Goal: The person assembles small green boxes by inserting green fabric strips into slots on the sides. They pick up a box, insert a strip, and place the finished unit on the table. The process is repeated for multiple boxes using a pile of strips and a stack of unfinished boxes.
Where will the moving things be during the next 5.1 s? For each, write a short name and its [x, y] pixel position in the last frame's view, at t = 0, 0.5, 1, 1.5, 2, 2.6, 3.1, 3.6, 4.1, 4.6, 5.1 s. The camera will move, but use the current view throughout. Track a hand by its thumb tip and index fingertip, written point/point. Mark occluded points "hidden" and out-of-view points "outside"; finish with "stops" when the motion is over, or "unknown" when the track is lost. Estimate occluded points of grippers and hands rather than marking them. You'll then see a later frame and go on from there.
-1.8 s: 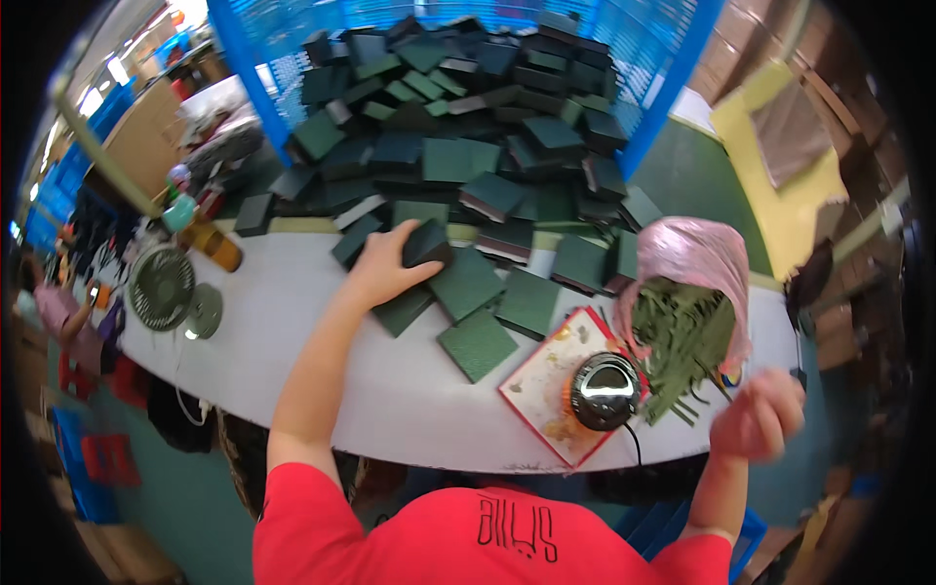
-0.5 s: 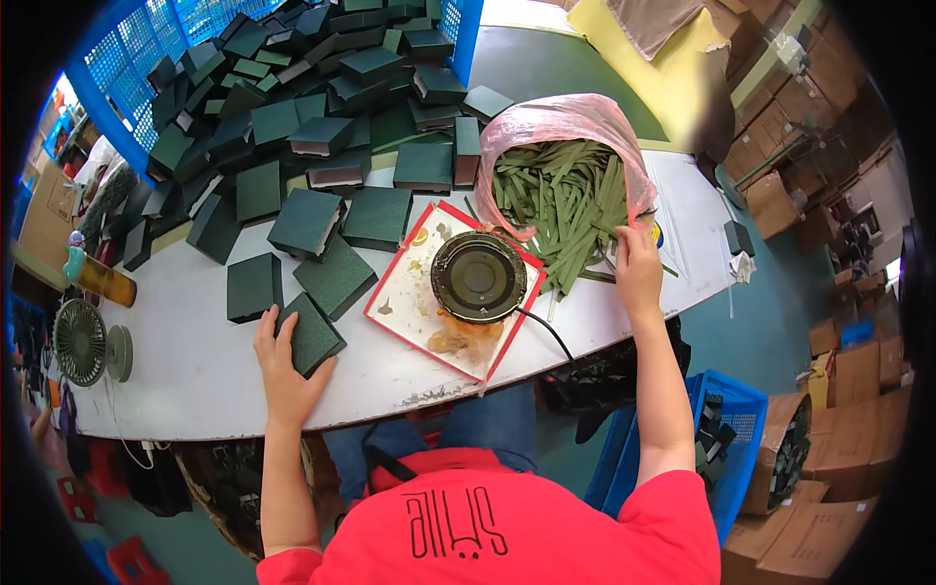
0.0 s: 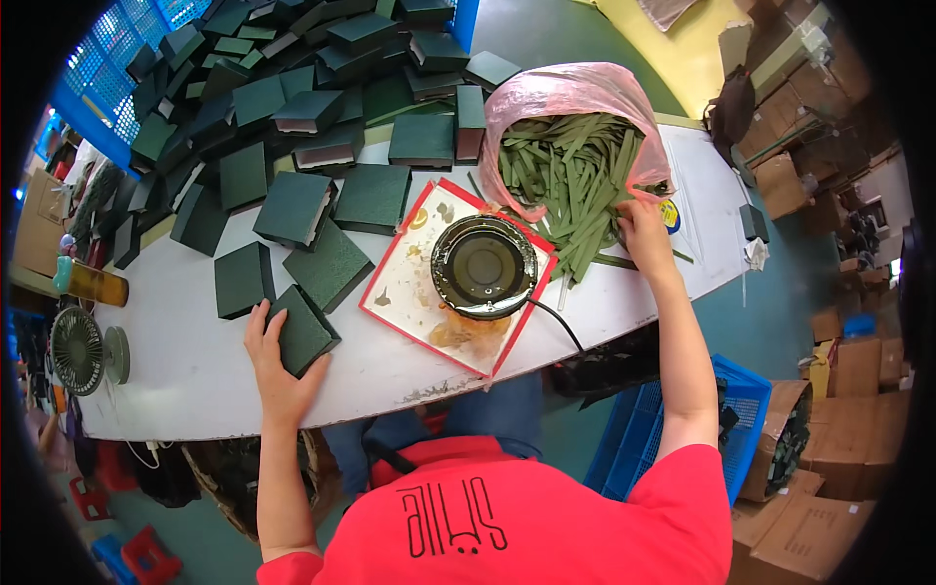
dark green box: [304, 329] [303, 322] [306, 315] [313, 323] [320, 341] [315, 329] [310, 334] [306, 338] [306, 338] [306, 337] [322, 347]
green fabric strip: [617, 262] [629, 248] [630, 275] [594, 406] [591, 405] [589, 402] [524, 394] [511, 360] [507, 351] [506, 353] [515, 345]
left hand: [319, 358]/[284, 314] [321, 351]/[287, 309] [334, 340]/[294, 301] [343, 351]/[304, 308] [346, 368]/[312, 322] [339, 355]/[302, 314] [328, 362]/[296, 322] [325, 367]/[291, 324] [325, 367]/[292, 324] [325, 367]/[292, 322] [344, 384]/[299, 312]
right hand: [623, 222]/[624, 210] [638, 208]/[640, 203] [651, 263]/[644, 253] [626, 313]/[618, 311] [650, 250]/[649, 256] [601, 365]/[597, 362] [538, 356]/[533, 357] [527, 327]/[525, 333] [520, 316]/[525, 330] [520, 316]/[528, 330] [540, 320]/[540, 330]

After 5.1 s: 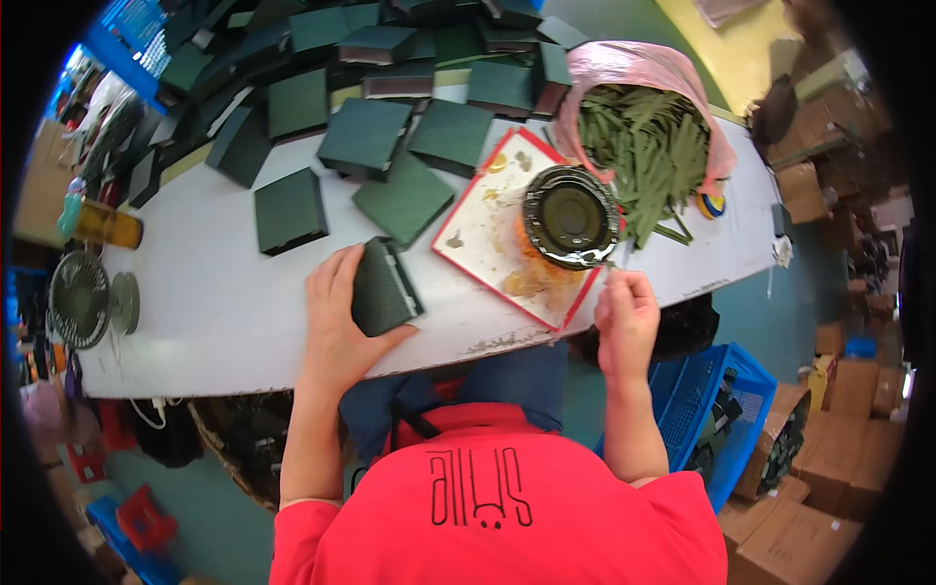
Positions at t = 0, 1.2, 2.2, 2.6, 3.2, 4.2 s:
dark green box: [382, 288] [429, 359] [408, 352] [406, 336] [414, 369] [425, 359]
green fabric strip: [588, 300] [470, 395] [465, 373] [475, 358] [544, 360] [535, 342]
left hand: [400, 331]/[361, 247] [434, 399]/[441, 303] [418, 388]/[410, 299] [425, 378]/[400, 283] [425, 412]/[409, 322] [433, 398]/[424, 315]
right hand: [616, 277]/[613, 287] [458, 392]/[479, 400] [537, 311]/[540, 321] [508, 416]/[499, 422] [620, 321]/[607, 306] [591, 270]/[579, 286]

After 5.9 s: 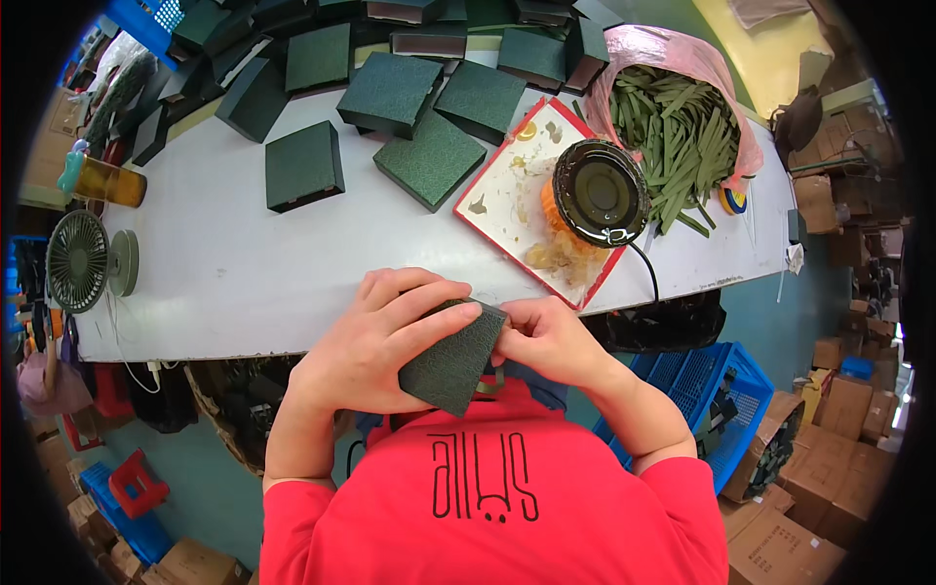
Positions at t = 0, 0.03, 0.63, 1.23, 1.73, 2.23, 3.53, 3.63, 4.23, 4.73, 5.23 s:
dark green box: [450, 355] [451, 356] [437, 348] [431, 347] [416, 333] [343, 296] [330, 276] [338, 271] [349, 265] stops
green fabric strip: [496, 374] [495, 375] [499, 352] [523, 355] [524, 342] [388, 193] [303, 246] [303, 245] hidden hidden hidden
left hand: [440, 387]/[471, 301] [439, 386]/[470, 300] [433, 386]/[446, 287] [431, 387]/[440, 287] [418, 373]/[416, 273] [332, 294]/[316, 243] [358, 322]/[367, 252] [363, 317]/[367, 243] [385, 305]/[365, 226] stops
right hand: [485, 331]/[491, 350] [486, 331]/[491, 349] [552, 286]/[539, 287] [528, 337]/[529, 315] [699, 300]/[678, 315] [688, 248]/[693, 237] [670, 162]/[666, 155] [668, 160]/[665, 153] [680, 148]/[678, 151] [684, 145]/[691, 122] [745, 97]/[737, 88]

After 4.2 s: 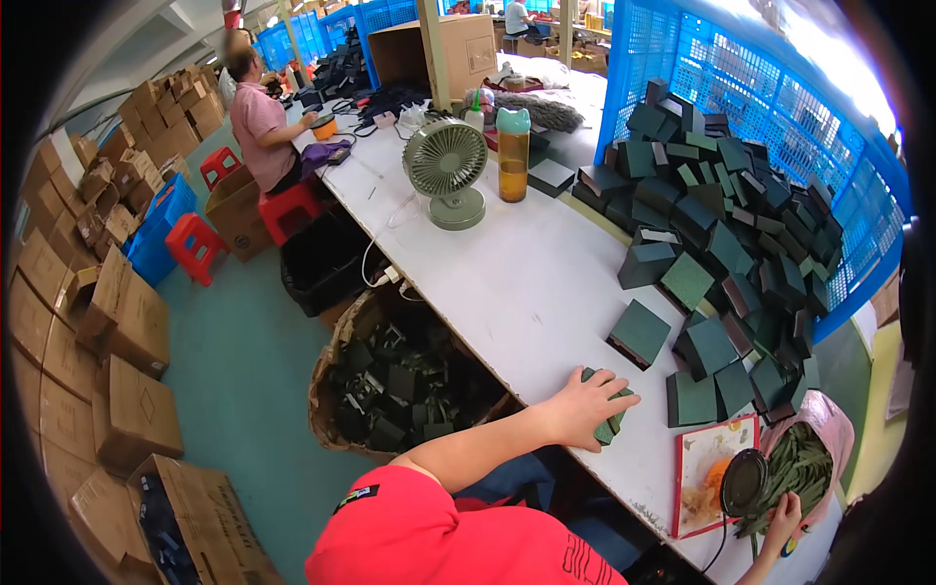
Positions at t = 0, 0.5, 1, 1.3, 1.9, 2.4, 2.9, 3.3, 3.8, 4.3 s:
dark green box: [603, 405] [600, 404] [597, 405] [595, 405] [599, 409] [602, 411] [617, 422] [617, 422] [615, 423] [630, 430]
green fabric strip: hidden hidden hidden hidden [598, 418] [600, 419] [615, 428] [615, 428] [613, 429] [624, 433]
green fabric strip: hidden hidden hidden hidden [799, 483] [830, 536] [694, 538] [697, 531] [692, 533] [700, 534]
left hand: [591, 445]/[636, 397] [593, 447]/[636, 397] [591, 447]/[633, 397] [590, 445]/[631, 397] [579, 443]/[623, 395] [582, 442]/[627, 392] [594, 447]/[643, 402] [593, 448]/[642, 403] [593, 448]/[642, 401] [606, 460]/[658, 405]
right hand: [784, 494]/[782, 496] [790, 490]/[804, 477] [846, 473]/[846, 465] [836, 486]/[839, 475] [809, 468]/[805, 472] unknown

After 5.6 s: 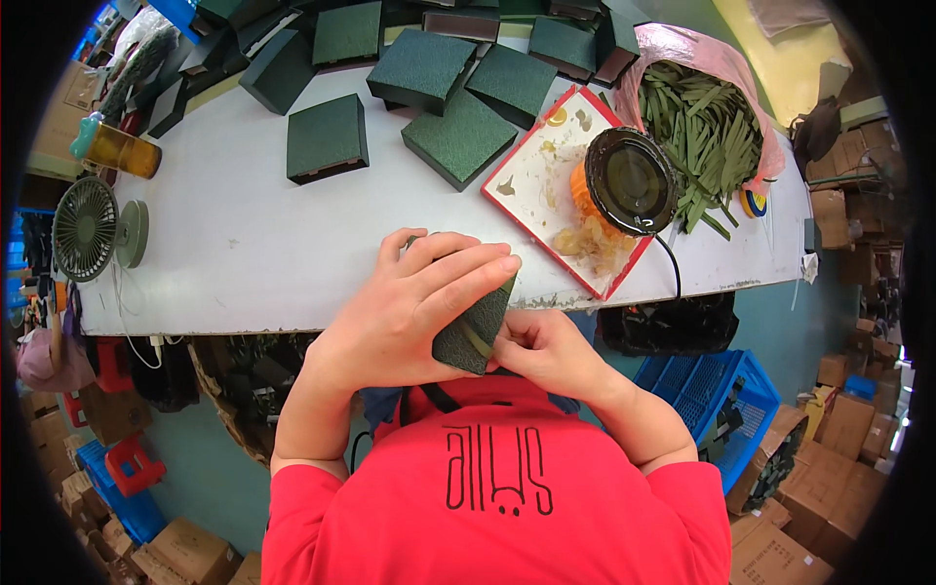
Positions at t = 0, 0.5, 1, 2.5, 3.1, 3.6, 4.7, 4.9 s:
dark green box: [471, 317] [449, 297] [458, 304] [472, 304] [488, 302] [482, 305] [491, 344] [479, 331]
green fabric strip: [471, 336] [450, 315] [467, 333] [466, 326] [485, 325] [480, 330] [487, 361] [476, 350]
green fabric strip: [497, 355] [498, 327] [495, 330] [578, 312] [584, 306] [566, 336] [523, 374] [569, 353]
left hand: [472, 357]/[511, 259] [461, 350]/[469, 227] [468, 348]/[486, 249] [469, 356]/[468, 243] [481, 355]/[497, 247] [483, 363]/[492, 244] [477, 379]/[526, 287] [474, 377]/[506, 268]
right hand: [486, 342]/[496, 357] [538, 289]/[534, 276] [476, 324]/[486, 327] [656, 259]/[639, 262] [646, 239]/[639, 254] [626, 279]/[619, 286] [516, 319]/[529, 332] [567, 277]/[546, 272]

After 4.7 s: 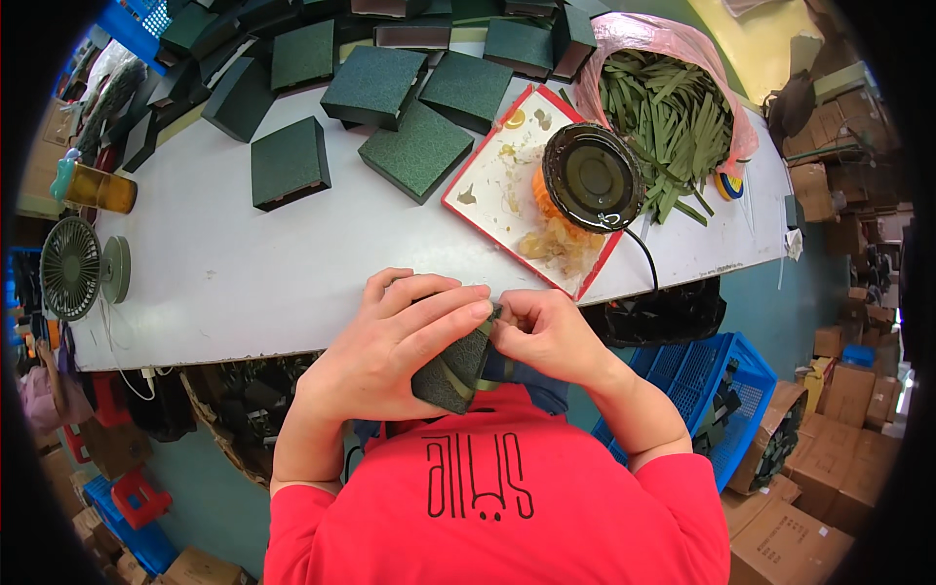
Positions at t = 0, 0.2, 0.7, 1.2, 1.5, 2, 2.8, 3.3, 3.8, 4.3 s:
dark green box: [453, 358] [440, 346] [437, 350] [442, 358] [423, 338] [392, 332] [260, 306] stops
green fabric strip: [450, 376] [438, 366] [436, 370] [445, 377] [424, 359] [401, 349] [326, 226] stops
green fabric strip: [494, 383] [536, 361] [509, 350] [481, 380] [499, 334] [494, 317] [349, 235] stops
left hand: [451, 390]/[486, 298] [447, 389]/[464, 282] [447, 386]/[459, 287] [445, 392]/[472, 302] [437, 378]/[447, 278] [423, 373]/[411, 269] [431, 347]/[428, 314] [474, 379]/[470, 373] [472, 373]/[466, 367] [385, 320]/[378, 317]
right hand: [485, 328]/[501, 340] [533, 282]/[512, 279] [513, 300]/[511, 295] [474, 326]/[482, 328] [501, 316]/[505, 318] [585, 293]/[574, 296] [486, 341]/[493, 334] [495, 352]/[494, 341] [492, 348]/[502, 333] [490, 375]/[492, 369]

